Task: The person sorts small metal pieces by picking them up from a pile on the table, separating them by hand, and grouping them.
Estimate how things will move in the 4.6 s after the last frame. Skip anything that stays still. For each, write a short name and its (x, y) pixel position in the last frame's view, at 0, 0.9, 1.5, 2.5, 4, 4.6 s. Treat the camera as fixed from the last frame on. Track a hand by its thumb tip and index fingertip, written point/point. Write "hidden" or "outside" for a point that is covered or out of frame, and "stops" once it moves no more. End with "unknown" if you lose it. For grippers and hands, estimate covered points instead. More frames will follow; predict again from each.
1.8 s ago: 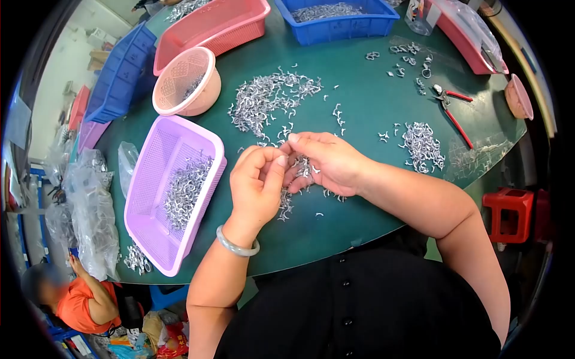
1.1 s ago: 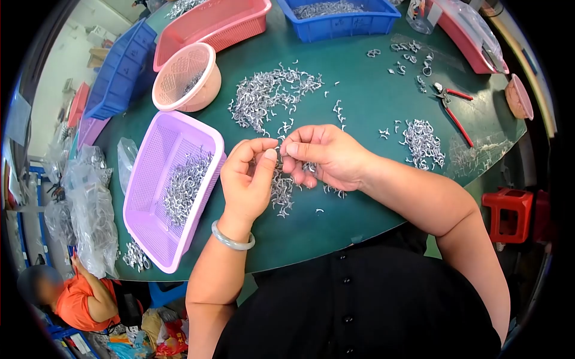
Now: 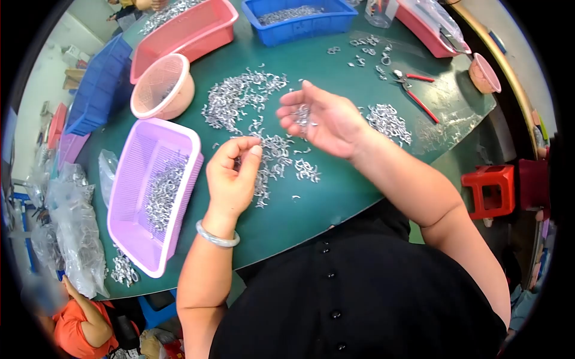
handful of small curved metal pieces: (303, 115) (267, 123) (269, 122) (266, 126) (263, 133) hidden
left hand: (257, 150)/(258, 143) (247, 141)/(247, 134) (227, 145)/(230, 134) (229, 138)/(236, 138) (256, 146)/(255, 144) (244, 144)/(243, 143)
right hand: (307, 81)/(287, 101) (273, 88)/(255, 108) (269, 89)/(257, 108) (268, 93)/(252, 115) (266, 99)/(244, 120) (251, 130)/(253, 136)

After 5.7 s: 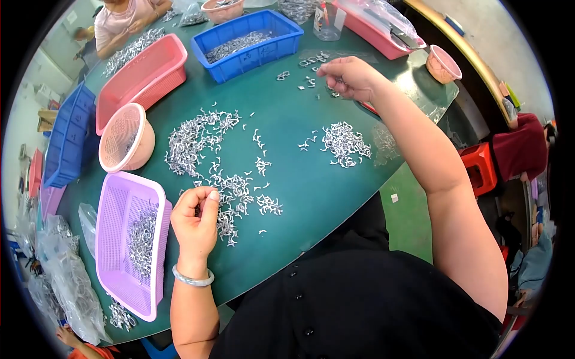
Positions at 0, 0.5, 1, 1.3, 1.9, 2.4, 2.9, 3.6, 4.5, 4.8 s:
handful of small curved metal pieces: hidden (221, 145) (213, 169) (213, 167) (227, 165) (226, 166) (225, 168) (225, 172) (223, 179) (224, 179)
small bunch of curved metal pieces: (198, 211) hidden hidden hidden hidden (210, 204) (212, 204) (207, 205) hidden hidden
left hand: (214, 195)/(214, 195) (213, 196)/(208, 188) (218, 192)/(212, 190) (217, 192)/(217, 192) (208, 190)/(215, 192) (200, 189)/(207, 191) (203, 188)/(210, 191) (198, 193)/(203, 193) (217, 192)/(219, 183) (215, 192)/(217, 183)
right hand: (323, 69)/(321, 75) (223, 109)/(202, 133) (224, 125)/(201, 154) (221, 127)/(200, 156) (237, 125)/(212, 152) (236, 126)/(210, 155) (235, 128)/(209, 157) (232, 137)/(211, 166) (227, 143)/(205, 171) (227, 142)/(205, 170)

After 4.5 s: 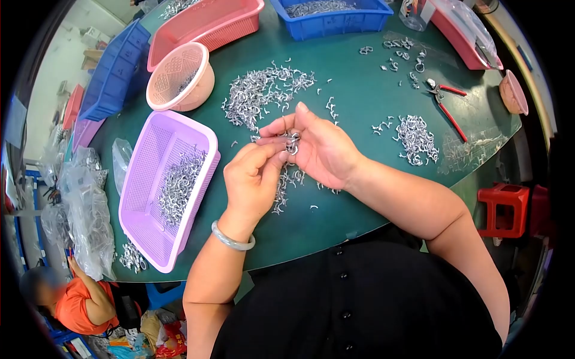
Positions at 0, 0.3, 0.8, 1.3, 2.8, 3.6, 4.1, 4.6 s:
handful of small curved metal pieces: (292, 142) (292, 142) (292, 143) (292, 143) (293, 143) (376, 137) (417, 136) (275, 131)
left hand: (280, 154)/(284, 145) (277, 153)/(282, 145) (280, 154)/(281, 145) (280, 152)/(281, 146) (283, 154)/(283, 143) (275, 149)/(282, 147) (281, 155)/(288, 153) (252, 147)/(247, 136)
right hand: (305, 103)/(273, 128) (305, 102)/(273, 127) (305, 103)/(272, 126) (304, 104)/(272, 129) (301, 104)/(274, 130) (307, 147)/(309, 152) (415, 109)/(403, 122) (304, 83)/(261, 109)

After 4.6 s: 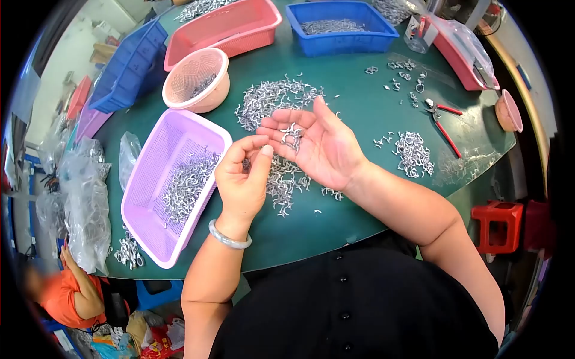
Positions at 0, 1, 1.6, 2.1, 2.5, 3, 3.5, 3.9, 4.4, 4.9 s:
handful of small curved metal pieces: (292, 136) (297, 146) (300, 141) (296, 150) (296, 151) (298, 149) (299, 149) (299, 149) (296, 154) (294, 157)
small bunch of curved metal pieces: (246, 164) hidden hidden hidden hidden hidden hidden (258, 168) hidden hidden
left hand: (269, 150)/(265, 139) (268, 148)/(273, 146) (259, 146)/(268, 146) (284, 156)/(285, 146) (284, 160)/(285, 153) (279, 154)/(281, 150) (259, 144)/(266, 147) (257, 145)/(264, 148) (283, 152)/(282, 141) (282, 156)/(283, 150)
right hand: (320, 96)/(281, 115) (320, 110)/(280, 125) (325, 106)/(284, 122) (319, 114)/(278, 130) (316, 115)/(278, 133) (314, 114)/(284, 131) (314, 114)/(278, 131) (313, 114)/(280, 132) (309, 117)/(277, 134) (308, 120)/(274, 137)

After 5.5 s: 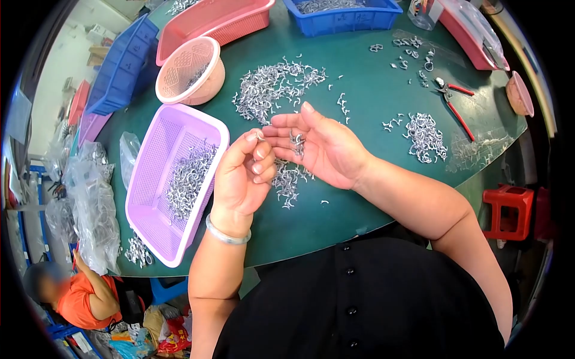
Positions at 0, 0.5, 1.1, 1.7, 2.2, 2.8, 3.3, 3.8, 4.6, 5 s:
handful of small curved metal pieces: (297, 145) (299, 143) (302, 137) (305, 133) (298, 144) (300, 140) (300, 138) (301, 137) (300, 144) (300, 143)
small bunch of curved metal pieces: hidden (253, 157) hidden hidden hidden hidden hidden (265, 155) hidden hidden
left hand: (251, 134)/(259, 136) (250, 134)/(256, 136) (401, 121)/(397, 125) (296, 99)/(302, 101) (282, 134)/(283, 125) (265, 129)/(274, 132) (260, 129)/(271, 132) (260, 134)/(265, 136) (288, 147)/(293, 138) (265, 132)/(273, 135)

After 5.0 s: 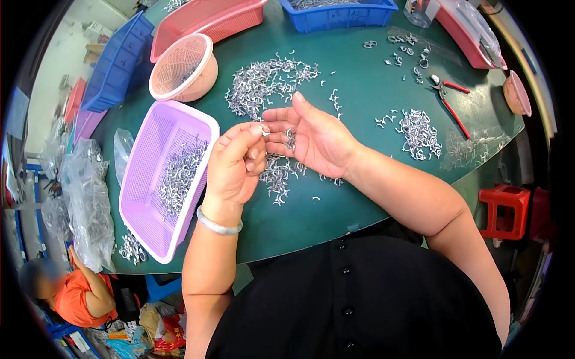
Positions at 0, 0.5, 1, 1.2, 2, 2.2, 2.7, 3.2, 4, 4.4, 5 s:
small curved metal piece: (265, 133) (249, 134) hidden hidden hidden hidden hidden hidden hidden hidden hidden
small curved metal piece: hidden hidden hidden hidden hidden hidden (261, 128) (270, 130) (264, 129) (260, 135) (262, 141)
left hand: (254, 127)/(263, 130) (248, 130)/(255, 136) (255, 130)/(269, 129) (282, 137)/(284, 132) (282, 141)/(280, 137) (281, 140)/(280, 138) (256, 128)/(263, 128) (265, 133)/(270, 135) (255, 127)/(260, 136) (251, 129)/(258, 130) (251, 130)/(263, 128)
right hand: (299, 92)/(265, 117) (298, 91)/(266, 115) (300, 91)/(267, 115) (298, 95)/(267, 117) (294, 99)/(264, 124) (293, 100)/(264, 124) (296, 94)/(263, 120) (281, 121)/(271, 123) (287, 112)/(275, 120) (289, 108)/(274, 118) (288, 107)/(277, 120)

